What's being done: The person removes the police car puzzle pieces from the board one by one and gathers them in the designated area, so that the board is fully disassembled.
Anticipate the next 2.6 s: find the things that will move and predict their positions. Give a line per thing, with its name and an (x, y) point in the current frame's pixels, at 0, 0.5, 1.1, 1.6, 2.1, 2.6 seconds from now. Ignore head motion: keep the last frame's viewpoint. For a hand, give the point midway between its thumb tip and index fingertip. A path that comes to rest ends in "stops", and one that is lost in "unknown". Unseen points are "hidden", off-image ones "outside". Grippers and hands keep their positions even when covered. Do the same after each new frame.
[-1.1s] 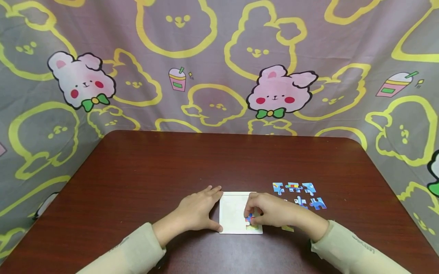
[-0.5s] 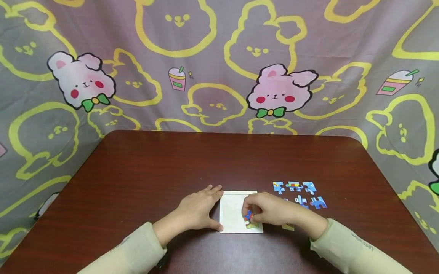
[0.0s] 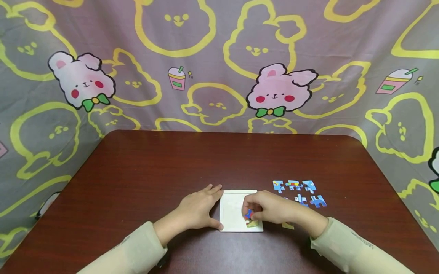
blue and yellow puzzle piece: (251, 218) (257, 215) (269, 210) (284, 206) (309, 208) (325, 215)
right hand: (248, 219) (254, 217) (267, 210) (282, 205) (307, 207) (321, 212)

